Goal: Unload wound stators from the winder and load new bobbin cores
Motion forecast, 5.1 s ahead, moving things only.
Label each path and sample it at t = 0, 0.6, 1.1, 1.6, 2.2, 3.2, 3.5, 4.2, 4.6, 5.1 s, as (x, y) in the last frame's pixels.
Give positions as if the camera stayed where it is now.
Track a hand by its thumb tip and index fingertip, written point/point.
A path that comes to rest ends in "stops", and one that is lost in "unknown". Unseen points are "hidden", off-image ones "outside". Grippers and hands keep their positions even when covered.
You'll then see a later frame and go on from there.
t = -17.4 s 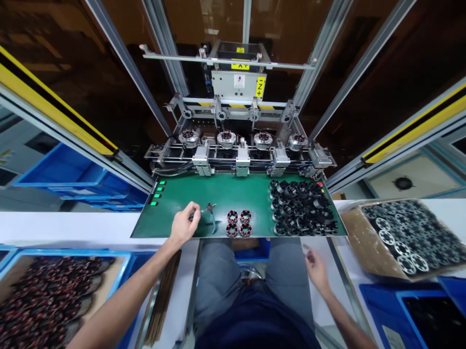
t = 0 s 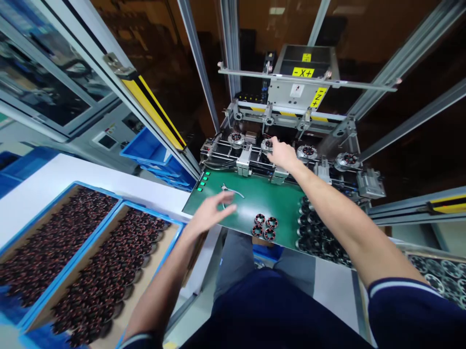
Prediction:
copper-wound stator: (236, 138) (237, 138) (239, 169) (236, 217) (237, 223) stops
copper-wound stator: (268, 143) (267, 145) (252, 188) (246, 220) (248, 226) stops
copper-wound stator: (307, 150) (307, 150) (307, 150) (307, 150) (307, 150) (303, 150) (302, 150) (241, 214) (238, 215) (240, 212)
copper-wound stator: (348, 159) (348, 159) (348, 159) (348, 159) (348, 159) (345, 159) (340, 158) (249, 214) stops
left hand: (236, 207)/(235, 194) (245, 145)/(235, 140) (239, 176)/(235, 174) (237, 229)/(236, 221) (250, 232)/(252, 216) unknown
right hand: (269, 155)/(271, 142) (266, 158)/(271, 157) (253, 197)/(251, 193) (247, 223)/(248, 224) (290, 213)/(283, 202) (340, 164)/(350, 166) (337, 165)/(339, 163) (250, 215)/(250, 216) (255, 228)/(251, 219) (344, 275)/(335, 264)

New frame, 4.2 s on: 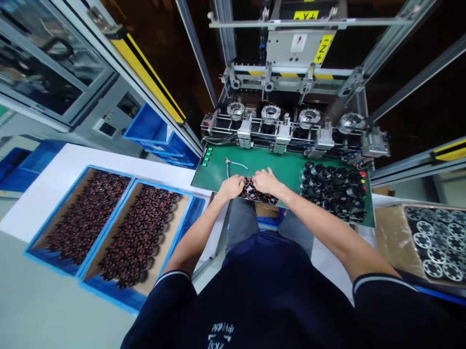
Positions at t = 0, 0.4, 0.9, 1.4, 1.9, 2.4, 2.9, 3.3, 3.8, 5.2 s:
unwound black bobbin core: hidden hidden hidden (314, 200) (270, 137) (244, 118) (254, 124) (272, 145) (275, 149) (242, 121)
unwound black bobbin core: hidden hidden hidden (335, 205) (323, 151) (290, 123) (306, 118) (304, 147) (303, 149) (286, 125)
left hand: (243, 181)/(245, 184) (246, 187)/(246, 185) (307, 200)/(304, 190) (318, 209)/(316, 205) (279, 145)/(269, 130) (254, 124)/(245, 118) (256, 118)/(255, 115) (273, 138)/(275, 136) (276, 144)/(282, 140) (238, 104)/(233, 108)
right hand: (253, 182)/(254, 184) (258, 192)/(254, 186) (338, 221)/(331, 213) (334, 209)/(334, 208) (322, 156)/(328, 142) (278, 130)/(285, 121) (304, 113)/(304, 109) (310, 144)/(300, 129) (303, 148)/(295, 133) (275, 127)/(282, 119)

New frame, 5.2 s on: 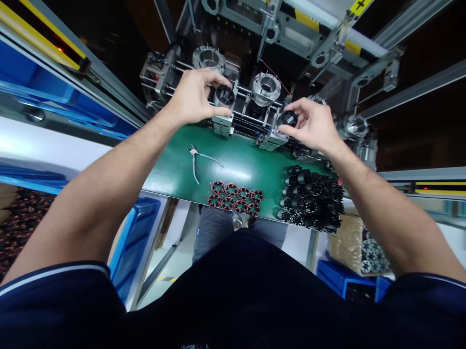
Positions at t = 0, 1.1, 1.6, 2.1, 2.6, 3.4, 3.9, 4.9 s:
wire cutting pliers: (196, 155) (196, 155) (195, 155) (195, 155) (185, 153) stops
unwound black bobbin core: (224, 96) (184, 168) (187, 166) (208, 34) (207, 50) (214, 59) stops
unwound black bobbin core: (289, 119) (271, 76) (269, 84) stops
unwound black bobbin core: hidden hidden hidden hidden hidden hidden (300, 208) (293, 126)
unwound black bobbin core: hidden hidden hidden hidden hidden hidden (316, 213) (340, 141)
left hand: (221, 59)/(208, 64) (180, 176)/(174, 162) (166, 173)/(186, 163) (202, 173)/(190, 159) (168, 163)/(171, 156) (163, 162)/(158, 155) (305, 215)/(304, 205) (310, 137)/(292, 116)
right hand: (279, 124)/(287, 108) (263, 93)/(265, 69) (204, 156)/(184, 107) (201, 52)/(199, 24) (203, 60)/(202, 37) (267, 119)/(267, 81) (312, 217)/(312, 210) (328, 147)/(340, 134)

